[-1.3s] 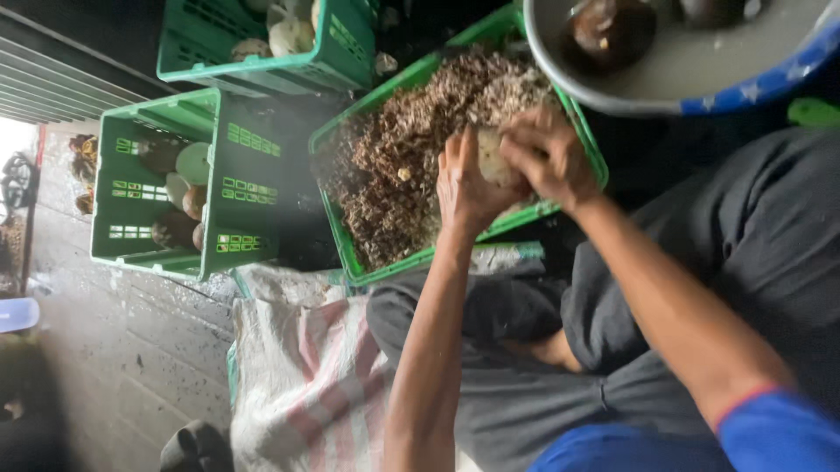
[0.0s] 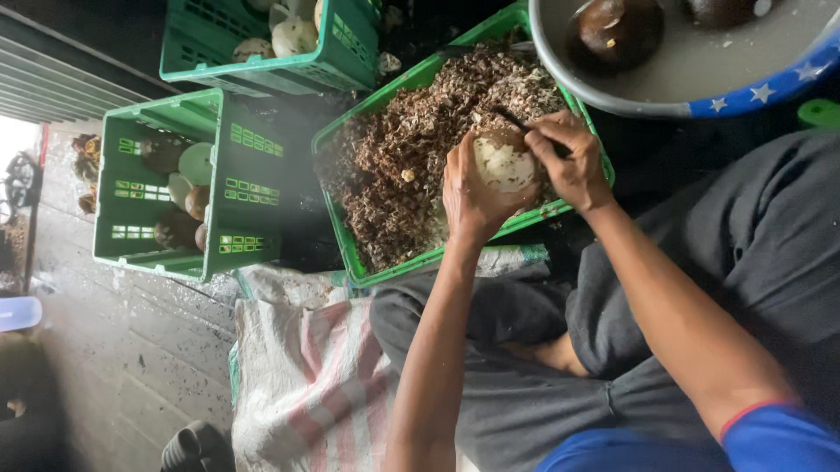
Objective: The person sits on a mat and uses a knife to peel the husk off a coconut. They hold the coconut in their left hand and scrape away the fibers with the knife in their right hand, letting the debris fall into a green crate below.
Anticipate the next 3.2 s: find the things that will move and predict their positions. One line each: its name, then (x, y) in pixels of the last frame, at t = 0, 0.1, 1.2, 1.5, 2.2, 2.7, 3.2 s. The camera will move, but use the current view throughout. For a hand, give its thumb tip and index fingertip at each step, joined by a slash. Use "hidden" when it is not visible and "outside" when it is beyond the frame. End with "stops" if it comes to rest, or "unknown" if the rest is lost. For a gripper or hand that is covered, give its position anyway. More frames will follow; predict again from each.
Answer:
dark peeling knife: (522, 128) (506, 146) (505, 133) (514, 124) (522, 122) (524, 122) (525, 116)
right hand: (522, 137)/(520, 129) (507, 151)/(505, 142) (507, 144)/(502, 131) (511, 133)/(511, 119) (521, 128)/(516, 131) (524, 131)/(520, 129) (527, 128)/(524, 124)

